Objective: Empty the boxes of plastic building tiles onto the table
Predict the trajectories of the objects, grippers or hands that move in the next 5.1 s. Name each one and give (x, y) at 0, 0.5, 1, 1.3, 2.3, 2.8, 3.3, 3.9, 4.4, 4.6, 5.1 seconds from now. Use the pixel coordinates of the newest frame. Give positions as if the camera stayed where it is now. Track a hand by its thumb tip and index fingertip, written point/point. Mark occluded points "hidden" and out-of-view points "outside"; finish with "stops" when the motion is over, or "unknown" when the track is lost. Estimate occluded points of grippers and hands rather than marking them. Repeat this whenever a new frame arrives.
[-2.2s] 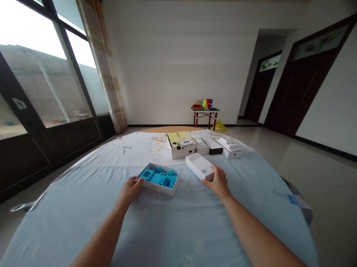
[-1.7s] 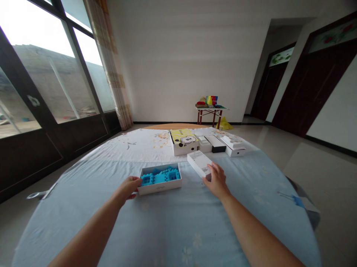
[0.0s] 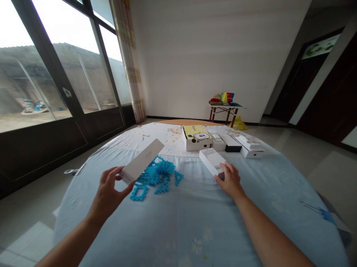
long white box base: (142, 162) (122, 151) (121, 155) (117, 158) stops
long white box lid: (214, 162) (214, 162) (213, 160) (196, 163) (112, 147) (110, 148) stops
yellow and white cardboard box base: (197, 147) (197, 147) (197, 147) (197, 147) (197, 147) (197, 147) (197, 147) (197, 147) (186, 159) (192, 155) (192, 155)
yellow cartoon box lid: (197, 134) (197, 134) (197, 134) (197, 134) (197, 134) (197, 134) (197, 134) (194, 133) (188, 145) (194, 144) (234, 152)
left hand: (131, 183)/(123, 168) (115, 162)/(108, 161) (116, 157)/(106, 155) (155, 166)/(148, 144) (114, 151)/(90, 143) unknown
right hand: (217, 175)/(220, 165) (216, 175)/(222, 164) (216, 172)/(224, 160) (209, 179)/(211, 161) (205, 178)/(206, 165) (205, 176)/(207, 164) (207, 166)/(209, 155) (203, 144)/(199, 135) (200, 159)/(194, 148) (204, 160)/(203, 148) (240, 171)/(238, 159)

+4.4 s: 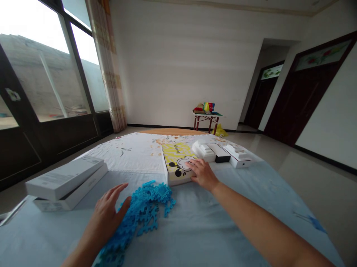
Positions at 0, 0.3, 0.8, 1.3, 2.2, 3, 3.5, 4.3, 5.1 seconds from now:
blue plastic tiles: (142, 210) (142, 210) (142, 210) (142, 210) (136, 220) (112, 237) stops
yellow and white cardboard box base: (178, 179) (189, 180) (189, 180) (188, 175) hidden (178, 173) (169, 171) (189, 151) (170, 160)
yellow cartoon box lid: (180, 161) (189, 162) (230, 166) (234, 178) (238, 189) stops
grey plastic tiles: hidden (180, 167) (180, 167) (180, 167) hidden (174, 176) (160, 205) (158, 217) (158, 217)
left hand: (130, 197)/(128, 185) (134, 194)/(132, 182) (177, 186)/(177, 174) (177, 186)/(179, 183) (163, 207)/(160, 197) (131, 186)/(131, 185) (119, 191)/(120, 190) (120, 191)/(121, 191) (154, 186)/(159, 189)
right hand: (193, 176)/(186, 163) (199, 178)/(197, 164) (236, 187)/(233, 172) (233, 194)/(231, 177) unknown

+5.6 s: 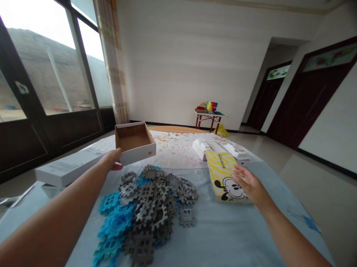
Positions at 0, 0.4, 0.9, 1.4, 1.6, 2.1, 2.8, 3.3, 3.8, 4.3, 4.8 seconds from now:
yellow and white cardboard box base: (134, 143) (136, 152) stops
yellow cartoon box lid: (228, 177) (228, 177) (224, 177) (157, 141) (135, 134) (135, 134) (135, 134) (135, 138) (132, 137) (132, 141) (132, 141)
small white box base: (199, 152) (199, 152) (199, 152) (199, 152) (199, 152) (199, 152) (199, 151) (200, 152) (194, 156) (195, 167) (212, 188)
white moulded plastic insert: (201, 145) (201, 145) (201, 145) (201, 145) (201, 145) (201, 145) (201, 145) (202, 146) (195, 149) (197, 158) (213, 176)
right hand: (233, 174)/(233, 166) (241, 186)/(249, 181) (238, 186)/(245, 183) (174, 149)/(172, 147) (150, 138)/(148, 138) (184, 151)/(185, 150) (201, 152)/(208, 145) (203, 155)/(209, 149) (198, 164)/(205, 150) (200, 172)/(206, 157) (219, 185)/(219, 172)

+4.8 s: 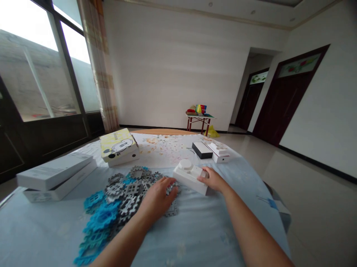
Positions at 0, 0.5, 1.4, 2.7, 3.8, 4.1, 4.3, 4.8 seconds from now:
grey plastic tiles: (133, 194) (133, 194) (145, 196) (136, 227) stops
small white box base: (191, 182) (193, 180) (192, 181) (187, 176) (154, 160) (161, 157) (162, 156) (186, 163)
white moulded plastic insert: (191, 171) (208, 163) (209, 173) stops
lime green plastic tiles: hidden (194, 173) (193, 174) (185, 168) (131, 188) (133, 197) (133, 197) (147, 195)
left hand: (176, 188)/(177, 183) (170, 191)/(170, 187) (158, 196)/(154, 183) (117, 183)/(112, 181) (112, 186)/(112, 188) (112, 187)/(112, 188) (114, 186)/(113, 187) (145, 188)/(145, 178)
right hand: (199, 179)/(200, 169) (213, 167)/(218, 162) (204, 193)/(205, 168) (200, 168)/(199, 167) (163, 181)/(162, 170) (168, 178)/(165, 169) (170, 177)/(166, 171) (194, 164)/(196, 161)

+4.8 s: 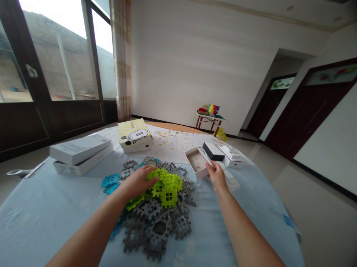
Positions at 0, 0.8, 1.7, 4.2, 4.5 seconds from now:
small white box base: (198, 162) (197, 165) (195, 166) (161, 145) (161, 145)
white moulded plastic insert: (231, 179) (225, 168) (197, 161) (160, 141) (160, 141)
black box: (213, 153) (213, 153) (213, 153) (203, 159) (200, 175)
white cardboard cover sheet: (214, 148) (214, 148) (214, 148) (205, 155) (202, 169)
left hand: (159, 178)/(158, 169) (154, 194)/(154, 170) (137, 165)/(132, 159) (107, 166)/(110, 170) (106, 165)/(108, 167)
right hand: (208, 164)/(208, 161) (226, 176)/(234, 169) (192, 171)/(207, 157) (206, 163)/(215, 156) (210, 183)/(216, 165)

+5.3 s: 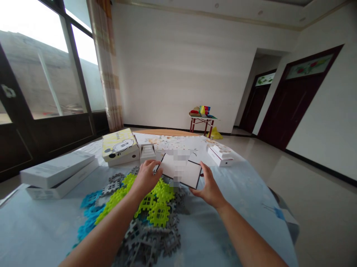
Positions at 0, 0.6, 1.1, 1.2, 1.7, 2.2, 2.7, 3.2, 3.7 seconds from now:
black box: (181, 173) (176, 174) (177, 176) (188, 180) (181, 175) (158, 174) (170, 167) (175, 172) (161, 184)
white cardboard cover sheet: (180, 170) (176, 171) (170, 171) (166, 169) (116, 157) (101, 153) (102, 155) (140, 167) (159, 180)
white plastic tiles: hidden hidden hidden (188, 180) (182, 175) (145, 192) (133, 217) stops
left hand: (161, 169)/(161, 165) (160, 170)/(159, 165) (156, 164)/(152, 168) (150, 162)/(146, 166) (96, 160)/(93, 163) (77, 159)/(73, 160) (78, 159)/(76, 159) (121, 164)/(119, 166) (141, 174)/(138, 177)
right hand: (192, 188)/(201, 162) (188, 189)/(196, 163) (185, 187)/(193, 163) (186, 187)/(193, 163) (190, 188)/(199, 164) (175, 195)/(173, 173) (182, 186)/(179, 169) (178, 189)/(189, 162) (172, 202)/(180, 167)

